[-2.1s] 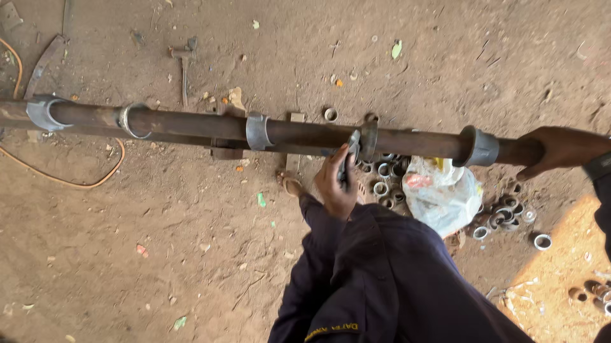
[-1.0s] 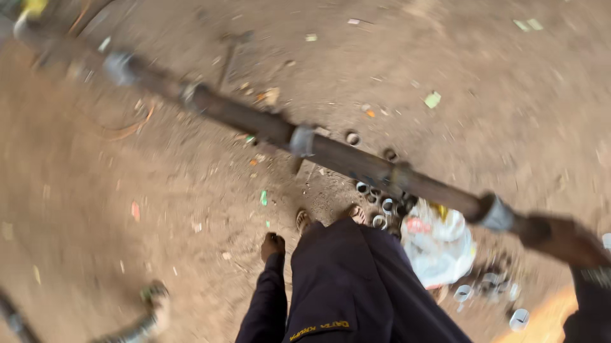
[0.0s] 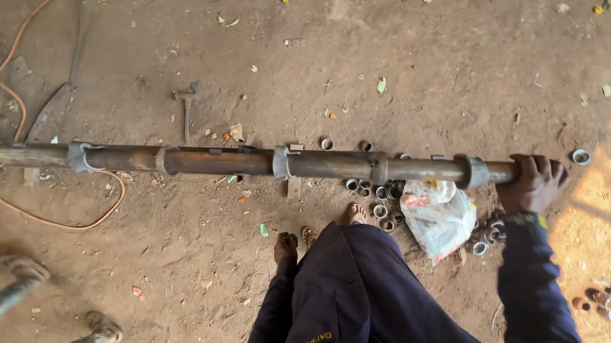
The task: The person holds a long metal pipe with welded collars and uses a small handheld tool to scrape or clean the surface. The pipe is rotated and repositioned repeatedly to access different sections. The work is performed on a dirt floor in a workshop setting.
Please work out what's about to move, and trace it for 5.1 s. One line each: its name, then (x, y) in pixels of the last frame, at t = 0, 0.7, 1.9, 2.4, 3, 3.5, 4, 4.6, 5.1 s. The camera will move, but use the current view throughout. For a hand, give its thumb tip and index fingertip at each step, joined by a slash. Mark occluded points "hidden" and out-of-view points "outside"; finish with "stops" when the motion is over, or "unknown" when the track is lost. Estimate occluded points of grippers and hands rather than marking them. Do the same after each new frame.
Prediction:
long metal pipe with welded collars: (263, 162) (264, 152) (167, 185) (167, 185) (151, 160) (124, 167) (117, 179) (225, 118) (225, 118)
small round metal ring tool: (289, 240) (292, 237) (273, 253) (250, 284) (252, 262) (248, 254) (244, 281) (223, 303) (149, 300)
left hand: (291, 220)/(287, 216) (298, 219)/(291, 216) (275, 240)/(269, 237) (249, 267)/(245, 266) (252, 243)/(247, 243) (246, 236)/(243, 234) (238, 266)/(236, 265) (216, 289)/(209, 289) (136, 284)/(138, 287)
right hand: (506, 167)/(510, 156) (503, 153)/(510, 156) (370, 257)/(378, 240) (352, 145)/(326, 155) (344, 131)/(336, 131) (352, 132)/(345, 136) (340, 140)/(333, 146) (221, 216)/(221, 222) (118, 217)/(121, 223)

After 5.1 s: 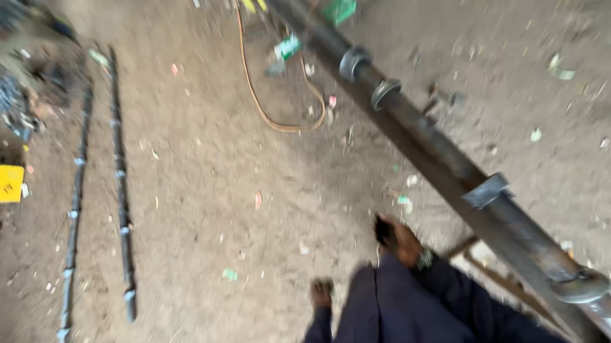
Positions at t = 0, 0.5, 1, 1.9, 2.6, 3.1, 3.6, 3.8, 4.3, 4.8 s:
long metal pipe with welded collars: (430, 141) (430, 141) (430, 141) outside outside outside outside outside outside outside
small round metal ring tool: (324, 285) (278, 229) (227, 129) (210, 32) (206, 12) (221, 5) (214, 7) (216, 11) stops
left hand: (325, 262)/(321, 260) (281, 214)/(272, 213) (232, 117)/(226, 117) (216, 25)/(215, 25) (214, 6)/(213, 8) outside/(230, 1) (223, 2)/(223, 2) (225, 6)/(226, 7) (227, 10)/(228, 9) (224, 14)/(226, 11)
right hand: (378, 214)/(374, 220) (323, 161)/(320, 166) (261, 86)/(259, 91) outside outside outside/(258, 1) outside outside outside outside

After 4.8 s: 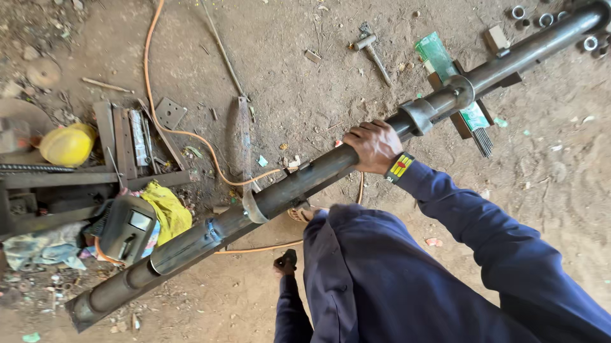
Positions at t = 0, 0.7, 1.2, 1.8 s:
long metal pipe with welded collars: (363, 149) (419, 139) (401, 181) (401, 181)
small round metal ring tool: (287, 259) (310, 311) (311, 311) (319, 260)
left hand: (290, 244)/(280, 243) (309, 293)/(295, 292) (309, 295)/(299, 294) (321, 254)/(313, 245)
right hand: (345, 170)/(348, 142) (337, 172)/(331, 140) (342, 195)/(332, 168) (335, 261)/(324, 230)

